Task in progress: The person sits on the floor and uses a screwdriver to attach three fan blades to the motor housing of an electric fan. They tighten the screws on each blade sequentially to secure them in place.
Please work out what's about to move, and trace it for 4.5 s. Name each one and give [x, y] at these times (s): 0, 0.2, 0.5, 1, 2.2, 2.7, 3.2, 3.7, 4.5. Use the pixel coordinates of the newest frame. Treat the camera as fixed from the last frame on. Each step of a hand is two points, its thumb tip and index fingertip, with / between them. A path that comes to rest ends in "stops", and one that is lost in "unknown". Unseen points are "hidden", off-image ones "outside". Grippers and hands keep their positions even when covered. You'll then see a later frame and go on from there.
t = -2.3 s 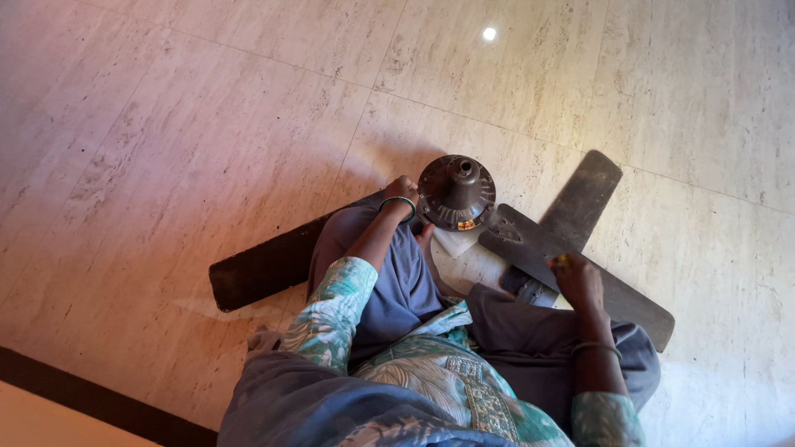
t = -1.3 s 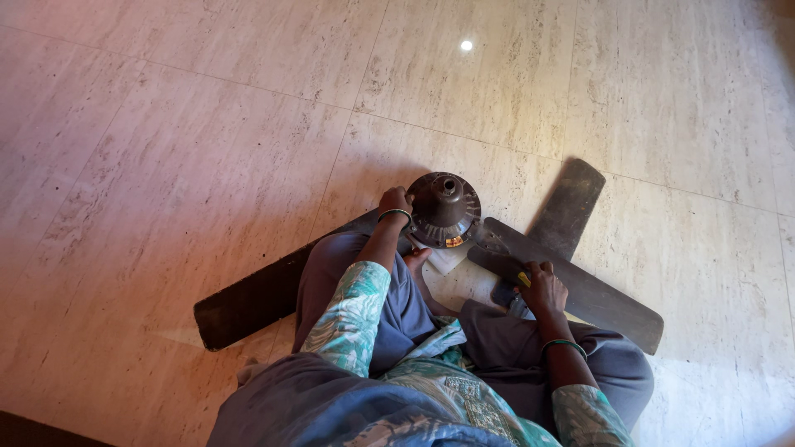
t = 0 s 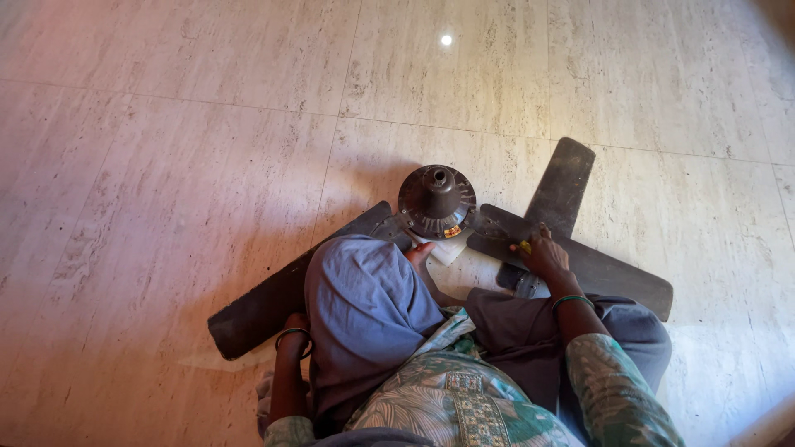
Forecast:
yellow-handled screwdriver: [525, 247] [534, 251] [527, 263] [523, 268] [506, 259] [509, 265] [506, 260] [511, 261] [525, 255]
left hand: [314, 315]/[314, 327] [306, 279]/[308, 299] [300, 255]/[304, 268] [264, 252]/[259, 251] [257, 352]/[248, 371] [267, 265]/[255, 256] [307, 322]/[298, 331] [308, 339]/[304, 344] [312, 343]/[310, 338]
right hand: [510, 249]/[533, 238] [517, 257]/[540, 240] [516, 281]/[531, 269] [511, 290]/[526, 272] [506, 281]/[510, 242] [515, 275]/[524, 257] [502, 264]/[515, 259] [504, 266]/[516, 259] [509, 252]/[514, 256]

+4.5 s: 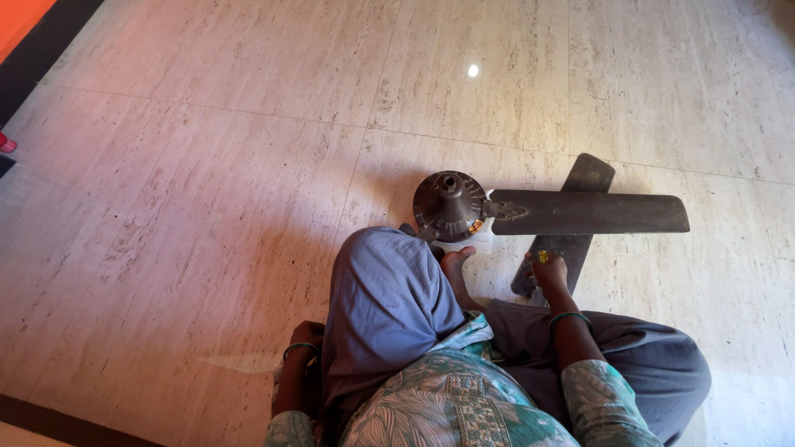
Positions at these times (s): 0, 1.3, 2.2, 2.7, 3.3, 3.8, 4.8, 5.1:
dark brown fan blade: [568, 226] [568, 226] [568, 226] [581, 225] [627, 233] [788, 344] [637, 114] [511, 84]
yellow-handled screwdriver: [542, 257] [537, 274] [560, 284] hidden hidden [697, 341] [615, 234] [527, 168]
left hand: [330, 335]/[329, 330] [336, 212]/[336, 203] [534, 286]/[527, 292] [539, 295]/[531, 286] [536, 289]/[535, 284] [532, 293]/[532, 289] [407, 165]/[408, 155] [414, 170]/[416, 169]
right hand: [525, 254]/[531, 259] [527, 277]/[542, 275] [554, 293]/[566, 286] [566, 283]/[592, 289] [638, 282]/[633, 291] [654, 344]/[671, 337] [602, 220]/[606, 214] [515, 158]/[513, 153]

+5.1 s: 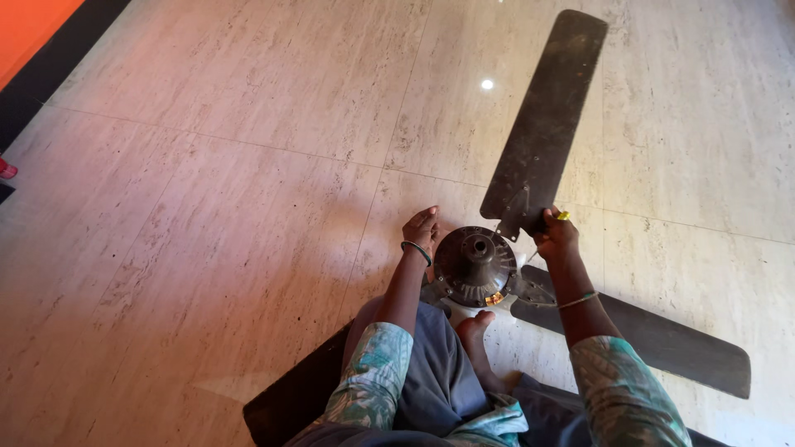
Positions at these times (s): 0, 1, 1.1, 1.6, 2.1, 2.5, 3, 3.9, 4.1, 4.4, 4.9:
dark brown fan blade: [547, 124] [468, 132] [468, 136] [470, 135] [471, 137] [470, 134] [473, 132] [467, 136] [467, 138] [473, 148] [472, 152]
yellow-handled screwdriver: [559, 220] [503, 200] stops
left hand: [435, 212]/[437, 210] [454, 218]/[453, 211] [453, 217]/[453, 211] [453, 217]/[453, 211] [445, 217]/[451, 210] [455, 223]/[454, 216] [452, 213]/[453, 208] [454, 224]/[455, 219] stops
right hand: [547, 207]/[545, 201] [489, 196]/[492, 193] stops

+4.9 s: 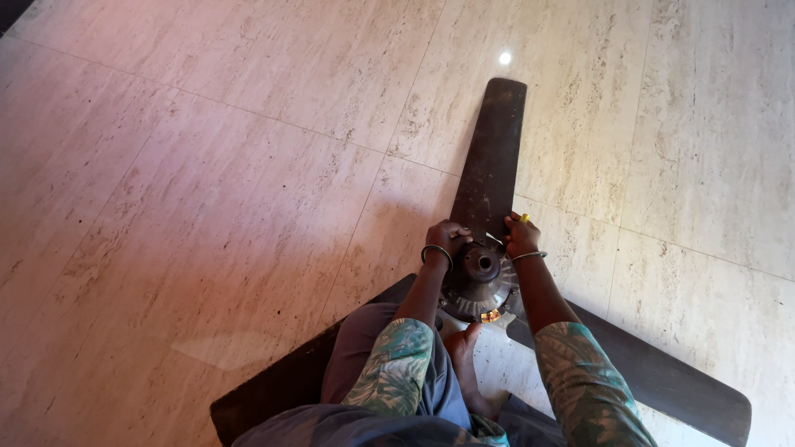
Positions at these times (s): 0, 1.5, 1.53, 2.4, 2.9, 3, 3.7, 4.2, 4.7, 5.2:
yellow-handled screwdriver: [523, 220] [483, 225] [483, 224] [481, 224] [478, 225] stops
right hand: [507, 214]/[509, 209] [483, 214]/[490, 206] [483, 214]/[489, 206] [489, 219]/[488, 203] [486, 219]/[484, 203] [485, 219]/[484, 204] [479, 213]/[484, 202] [478, 214]/[480, 210] stops

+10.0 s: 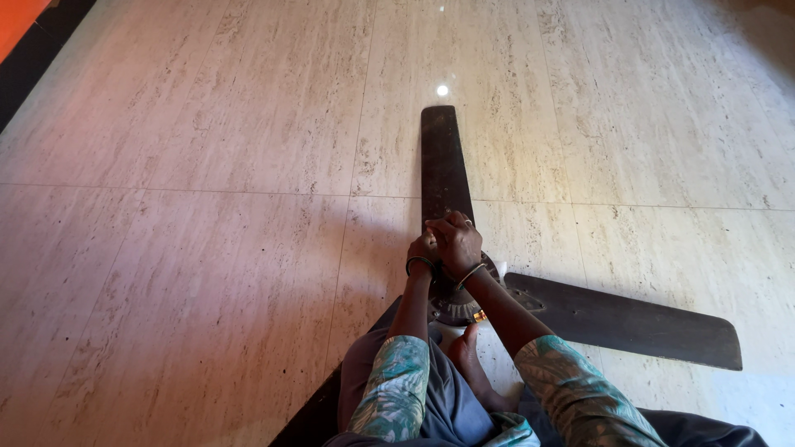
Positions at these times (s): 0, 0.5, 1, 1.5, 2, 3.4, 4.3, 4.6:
dark brown fan blade: [445, 173] [444, 174] [444, 174] [445, 173] [447, 172] [412, 165] stops
left hand: [444, 244]/[435, 236] [446, 244]/[435, 237] [445, 247]/[436, 237] [446, 246]/[437, 239] [429, 238]/[420, 220] [420, 229]/[424, 234] stops

